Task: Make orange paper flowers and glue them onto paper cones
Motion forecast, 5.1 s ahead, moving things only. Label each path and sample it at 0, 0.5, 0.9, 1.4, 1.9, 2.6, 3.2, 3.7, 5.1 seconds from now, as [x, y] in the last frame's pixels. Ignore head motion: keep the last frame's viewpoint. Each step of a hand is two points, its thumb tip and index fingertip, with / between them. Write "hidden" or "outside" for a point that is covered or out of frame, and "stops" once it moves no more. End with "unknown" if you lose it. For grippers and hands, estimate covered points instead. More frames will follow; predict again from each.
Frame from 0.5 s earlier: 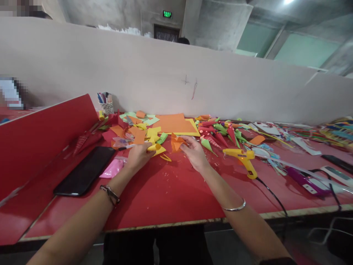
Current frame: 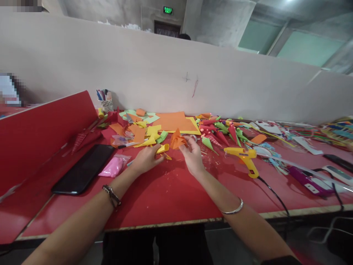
orange paper flower: [177, 140] [173, 143] [171, 144] [169, 148] [168, 148] [169, 148] [169, 148] [175, 143] [171, 147]
yellow paper cone: [163, 149] [163, 152] [160, 153] [160, 153] [160, 153] [161, 154] [161, 155] [161, 155] [161, 158]
left hand: [163, 156]/[162, 153] [166, 158]/[163, 153] [168, 157]/[167, 155] [168, 158]/[164, 156] [166, 158]/[164, 156] [169, 162]/[165, 162] [170, 161]/[167, 160] [166, 161]/[161, 160] [169, 153]/[166, 144]
right hand: [179, 143]/[180, 139] [176, 145]/[175, 142] [175, 146]/[175, 143] [174, 149]/[170, 147] [173, 149]/[170, 146] [172, 150]/[172, 142] [172, 149]/[168, 144] [178, 146]/[176, 140] [181, 141]/[171, 143]

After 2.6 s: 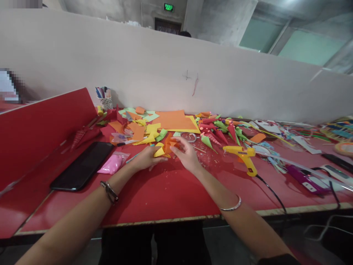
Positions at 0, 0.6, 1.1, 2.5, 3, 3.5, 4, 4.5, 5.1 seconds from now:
orange paper flower: [168, 146] [168, 146] [174, 141] [170, 144] [169, 141] [167, 144] stops
left hand: [168, 160]/[164, 160] [169, 159]/[166, 157] [165, 158]/[160, 157] [168, 151]/[165, 141] [168, 150]/[165, 138] [169, 151]/[167, 135] [166, 148]/[166, 136] [168, 152]/[168, 134] [166, 150]/[165, 130]
right hand: [171, 147]/[171, 140] [171, 147]/[167, 142] [177, 144]/[175, 137] [180, 138]/[170, 141] [176, 143]/[173, 139] [172, 148]/[171, 141] [177, 143]/[172, 141] [173, 146]/[176, 137] [174, 147]/[168, 137]

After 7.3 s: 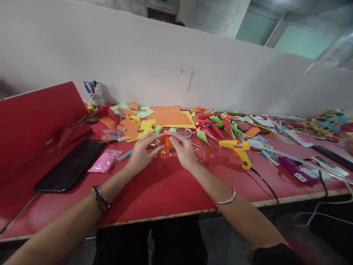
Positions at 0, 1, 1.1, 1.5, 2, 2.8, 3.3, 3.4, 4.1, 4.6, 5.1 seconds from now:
orange paper flower: [167, 141] [165, 146] [165, 146] [164, 144] [164, 145] [164, 148] [162, 143] [162, 142] [167, 144] stops
left hand: [163, 146]/[165, 135] [163, 149]/[169, 139] [163, 149]/[169, 139] [161, 146]/[166, 138] [162, 148]/[168, 138] [163, 150]/[165, 144] [163, 148]/[163, 142] [162, 144]/[161, 140] [161, 144]/[162, 143] stops
right hand: [171, 138]/[164, 132] [167, 140]/[163, 145] [166, 141]/[163, 146] [167, 142]/[163, 135] [167, 140]/[165, 137] [165, 142]/[161, 147] [165, 142]/[162, 137] [164, 144]/[163, 134] [162, 149]/[159, 141] stops

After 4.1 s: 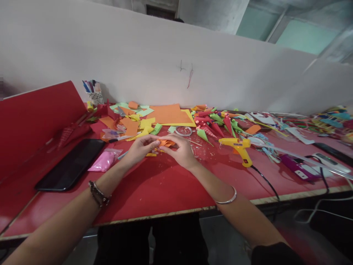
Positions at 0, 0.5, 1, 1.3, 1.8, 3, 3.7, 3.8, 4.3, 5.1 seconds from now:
yellow paper cone: [151, 154] [151, 154] [151, 154] [151, 154] [151, 153] [156, 149] stops
left hand: [161, 143]/[161, 142] [162, 144]/[161, 141] [162, 144]/[162, 143] [159, 146]/[162, 136] [151, 157]/[150, 155] [164, 153]/[161, 149] [162, 151]/[156, 149] [162, 150]/[156, 149] [162, 151]/[158, 149] [163, 152]/[161, 146]
right hand: [161, 147]/[159, 140] [162, 145]/[160, 139] [162, 145]/[160, 141] [164, 143]/[162, 139] [166, 140]/[165, 137] [163, 143]/[162, 139] [161, 145]/[161, 143] stops

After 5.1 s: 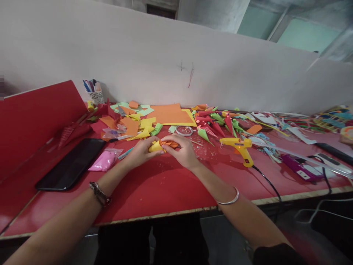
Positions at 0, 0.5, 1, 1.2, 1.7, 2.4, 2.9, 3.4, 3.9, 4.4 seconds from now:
orange paper flower: [170, 145] [170, 145] [169, 143] [170, 144] [170, 146] [170, 146] [166, 147] [163, 142] [162, 143] [161, 145]
left hand: [164, 151]/[162, 146] [162, 150]/[159, 146] [161, 149]/[158, 143] [161, 149]/[157, 144] [161, 150]/[158, 151] stops

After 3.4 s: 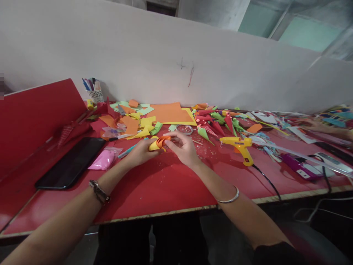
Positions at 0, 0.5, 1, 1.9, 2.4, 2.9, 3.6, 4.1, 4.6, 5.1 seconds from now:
orange paper flower: [163, 141] [161, 142] [161, 144] [159, 145] [159, 146] [159, 146] [156, 147] [161, 143] [163, 144] [161, 141]
yellow paper cone: [154, 146] [152, 145] [153, 145] [153, 147] [152, 148] [153, 148] [151, 150] [154, 143] [168, 144] [169, 143]
left hand: [161, 151]/[160, 150] [158, 150]/[157, 149] [159, 151]/[159, 151] [163, 153]/[156, 157] [161, 151]/[156, 154] [160, 151]/[155, 154] [163, 157]/[164, 153] [159, 149]/[160, 140] [159, 146]/[160, 143] [156, 143]/[159, 139]
right hand: [166, 142]/[164, 137] [165, 143]/[162, 140] [166, 143]/[161, 142] [165, 142]/[162, 139] [165, 143]/[162, 142] [163, 145]/[161, 144] [155, 158]/[151, 146] [160, 150]/[160, 141] [165, 147]/[163, 141] [166, 147]/[164, 141]

